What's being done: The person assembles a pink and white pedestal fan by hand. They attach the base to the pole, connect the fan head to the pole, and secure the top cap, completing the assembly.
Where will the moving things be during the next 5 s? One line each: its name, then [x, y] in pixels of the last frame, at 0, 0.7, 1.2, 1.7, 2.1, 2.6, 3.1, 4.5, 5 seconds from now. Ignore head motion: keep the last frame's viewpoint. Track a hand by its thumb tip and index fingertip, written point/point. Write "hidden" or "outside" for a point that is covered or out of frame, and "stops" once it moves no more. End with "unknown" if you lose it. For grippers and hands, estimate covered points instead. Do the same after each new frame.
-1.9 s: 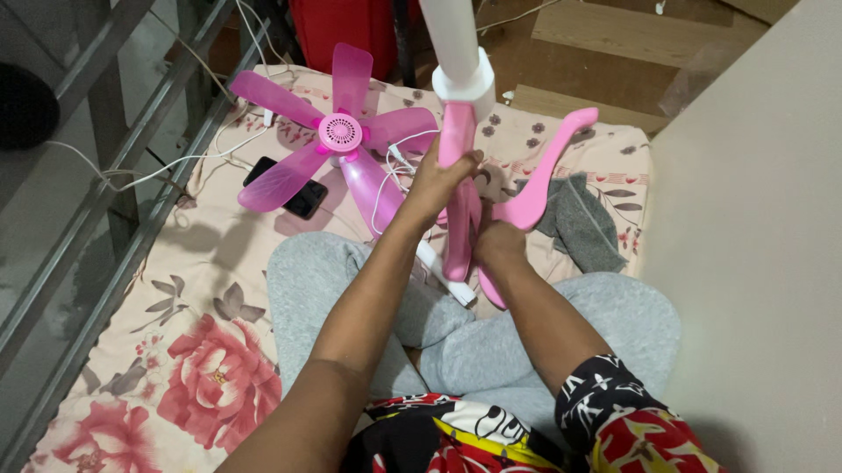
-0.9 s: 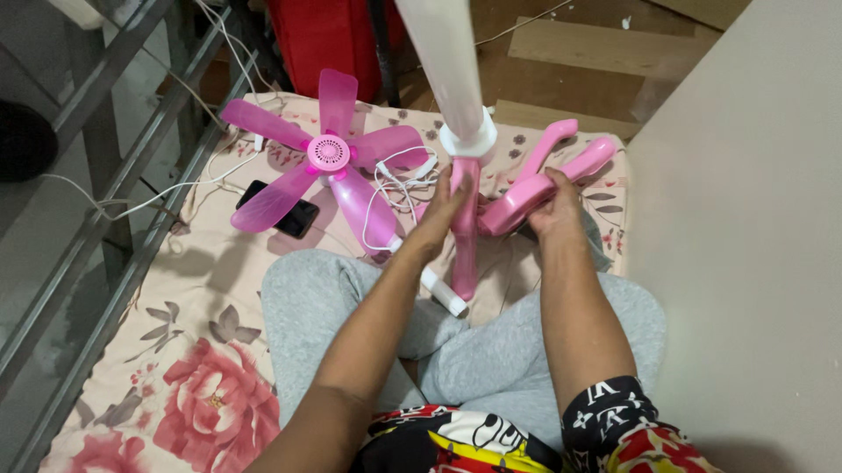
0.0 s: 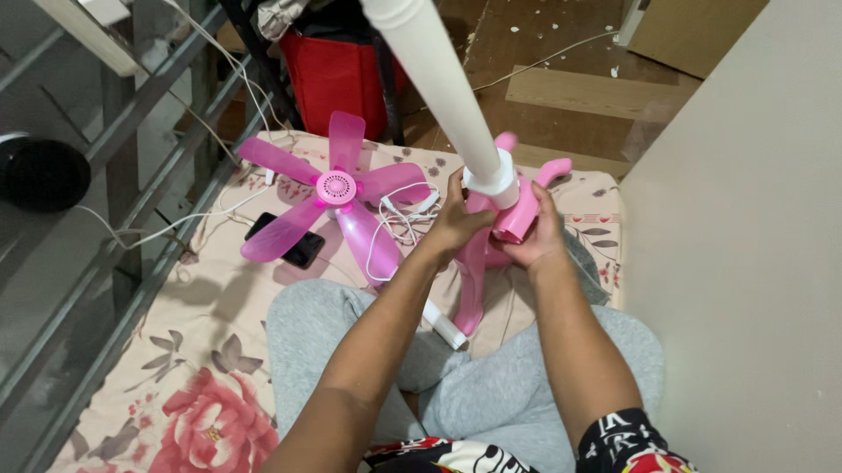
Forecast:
white fan pole: [445, 92] [407, 81] [402, 91] [378, 96] [352, 99] [360, 95] [364, 99] [369, 102] [364, 107]
pink curved base leg: [520, 208] [543, 168] [543, 168] [573, 166] [574, 171] [580, 169] [568, 174] [574, 177] [576, 172]
left hand: [495, 216]/[469, 166] [505, 187]/[476, 159] [500, 187]/[481, 166] [495, 183]/[482, 165] [484, 184]/[469, 166] [491, 183]/[474, 166] [495, 187]/[474, 168] stops
right hand: [536, 184]/[506, 186] [557, 150]/[530, 164] [556, 151]/[530, 163] [558, 154]/[541, 160] [552, 158]/[538, 164] stops

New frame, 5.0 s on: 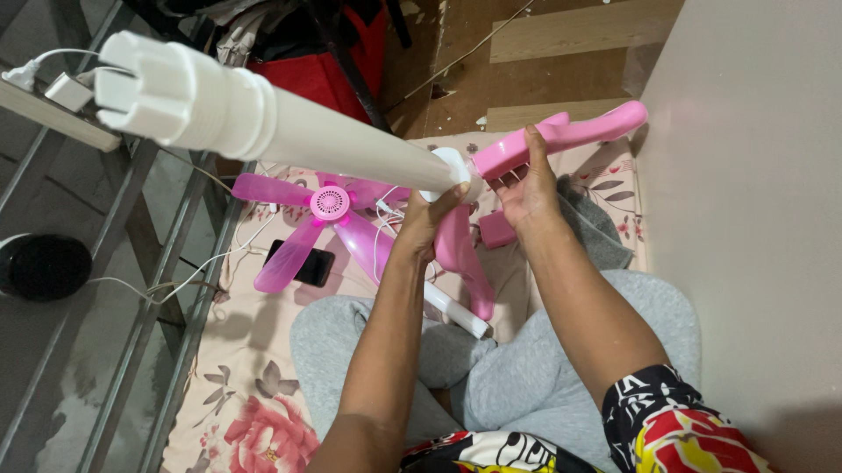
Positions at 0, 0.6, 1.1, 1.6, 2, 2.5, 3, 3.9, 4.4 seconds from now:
white fan pole: [303, 129] [308, 135] [290, 137] [300, 130] [313, 125] [355, 103] [362, 135] [332, 159] [403, 87]
pink curved base leg: [559, 138] [554, 142] [550, 157] [551, 150] [549, 139] [527, 131] [480, 127] [472, 127] hidden
left hand: [464, 188]/[451, 165] [467, 190]/[456, 170] [462, 189]/[455, 167] [465, 187]/[441, 159] [471, 187]/[456, 165] [469, 179]/[450, 157] [424, 168]/[439, 153] [414, 168]/[428, 154] [385, 130]/[404, 125]
right hand: [533, 132]/[519, 140] [537, 135]/[519, 143] [540, 140]/[516, 148] [537, 137]/[517, 145] [538, 132]/[508, 139] [473, 155]/[476, 150] [453, 170]/[449, 155] [445, 183]/[445, 161] [488, 174]/[478, 148]

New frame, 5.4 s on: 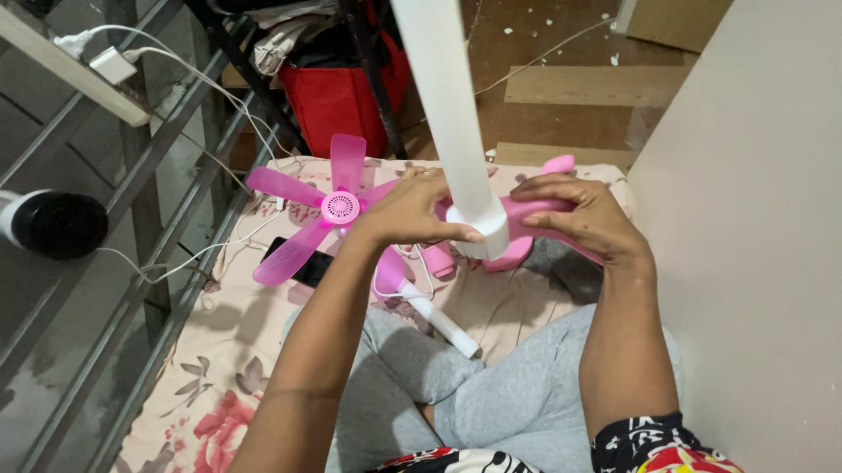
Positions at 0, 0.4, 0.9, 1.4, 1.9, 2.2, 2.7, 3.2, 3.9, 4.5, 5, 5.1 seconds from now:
white fan pole: [451, 118] [500, 90] [462, 89] [478, 103] [428, 96] [433, 114] [404, 118] [353, 147] [336, 175] [338, 180] [326, 181] [336, 184]
pink curved base leg: hidden hidden [451, 264] [445, 271] [462, 242] [474, 262] [482, 264] stops
pink curved base leg: [516, 243] [516, 243] [516, 243] [516, 243] [525, 202] [528, 199] [512, 192] [550, 157] [593, 149] [573, 163] stops
left hand: [473, 242]/[482, 180] [524, 189]/[504, 150] [516, 197]/[493, 143] [502, 202]/[493, 161] [482, 150]/[457, 121] [489, 178]/[455, 152] [494, 193]/[423, 169] [492, 204]/[480, 180] [488, 210]/[477, 192] stops
right hand: [527, 225]/[518, 195] [540, 167]/[569, 128] [533, 170]/[514, 144] [535, 165]/[521, 147] [494, 235]/[540, 227] [500, 234]/[534, 233] [518, 202]/[516, 203] [575, 148]/[549, 144] [565, 141]/[570, 151] [547, 148]/[550, 160] [557, 145]/[555, 156] [558, 143]/[558, 155]

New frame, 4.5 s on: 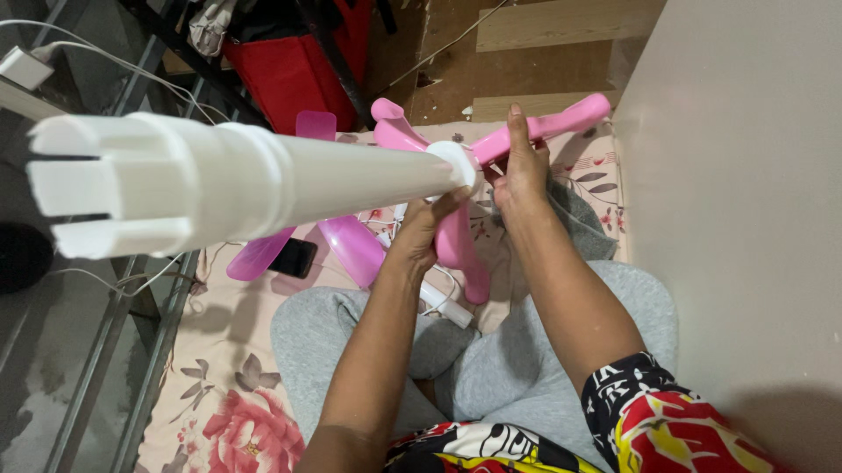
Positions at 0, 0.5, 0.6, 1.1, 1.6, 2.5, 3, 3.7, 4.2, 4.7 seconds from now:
white fan pole: [289, 177] [276, 181] [288, 181] [293, 193] [334, 182] [366, 109] [327, 118] [348, 100] [460, 68] [457, 67]
pink curved base leg: [542, 127] [542, 125] [544, 125] [531, 132] [558, 122] [514, 111] [503, 111] [501, 114] [476, 124] [471, 127]
left hand: [464, 194]/[446, 166] [459, 193]/[446, 168] [461, 193]/[450, 169] [464, 197]/[455, 174] [471, 192]/[461, 171] [463, 177]/[433, 154] [451, 178]/[426, 155] [453, 175]/[438, 156] [461, 166]/[424, 157] [432, 176]/[436, 157]
right hand: [514, 111]/[520, 123] [525, 107]/[525, 117] [525, 104]/[529, 116] [525, 110]/[514, 127] [523, 113]/[531, 125] [469, 139]/[475, 126] [452, 160]/[461, 135] [455, 157]/[459, 136] [471, 146]/[466, 139] [467, 142]/[464, 140]

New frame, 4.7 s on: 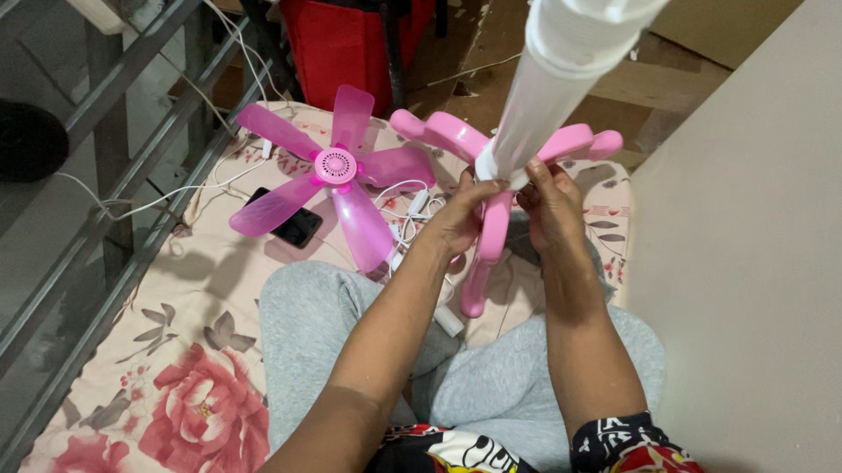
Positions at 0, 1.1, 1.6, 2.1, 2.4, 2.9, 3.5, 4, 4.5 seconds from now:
white fan pole: [546, 92] [590, 110] [619, 72] [645, 78] [673, 60] [691, 68] [650, 90] [629, 81] [686, 90]
pink curved base leg: [488, 250] [518, 262] [550, 259] [555, 257] [567, 250] [610, 234] [601, 239] [595, 243] [613, 242]
pink curved base leg: [574, 142] [572, 164] [613, 156] [606, 173] [615, 165] hidden hidden hidden [591, 134]
pink screw cap: hidden hidden [454, 247] [502, 182] [518, 158] [457, 182] [443, 283] [409, 254] [413, 246]
left hand: [496, 182]/[496, 168] [470, 185]/[474, 187] [462, 254]/[454, 227] [490, 173]/[494, 141] [469, 114]/[523, 109] [428, 148]/[453, 152] [448, 258]/[438, 271] [406, 224]/[398, 235] [402, 221]/[401, 220]
right hand: [536, 160]/[526, 159] [550, 153]/[533, 157] [595, 162]/[576, 169] [590, 173]/[568, 182] [594, 157]/[572, 162] [616, 138]/[589, 151] [613, 162]/[579, 181] [589, 173]/[569, 177] [618, 173]/[599, 174]

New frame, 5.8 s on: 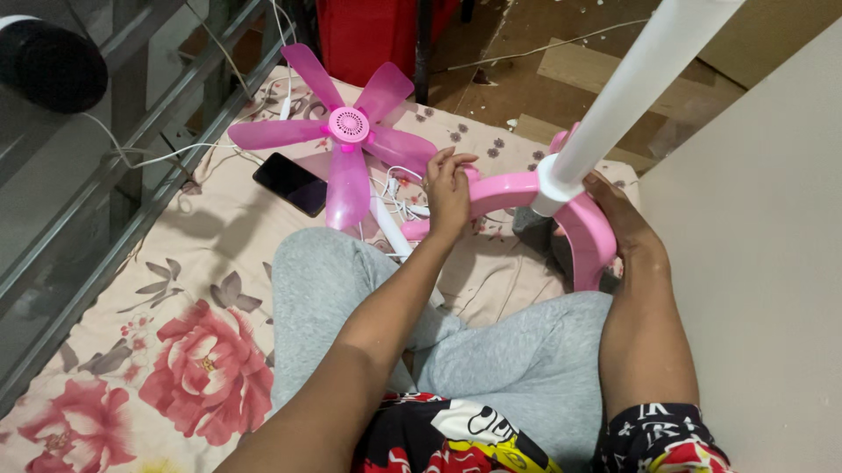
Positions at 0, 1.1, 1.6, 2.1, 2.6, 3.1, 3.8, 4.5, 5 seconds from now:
white fan pole: [625, 99] [617, 75] [634, 60] [623, 123] [587, 171] [583, 168] [585, 154] [576, 163] [572, 171]
pink screw cap: [463, 176] [548, 104] outside outside outside outside outside outside outside
left hand: [461, 170]/[472, 161] [526, 93]/[524, 74] [567, 7]/outside outside outside [784, 10]/outside [715, 47]/outside [708, 33]/outside [707, 47]/outside
right hand: [593, 170]/[577, 173] [572, 134]/[585, 110] [635, 104]/[694, 24] outside outside outside outside outside outside

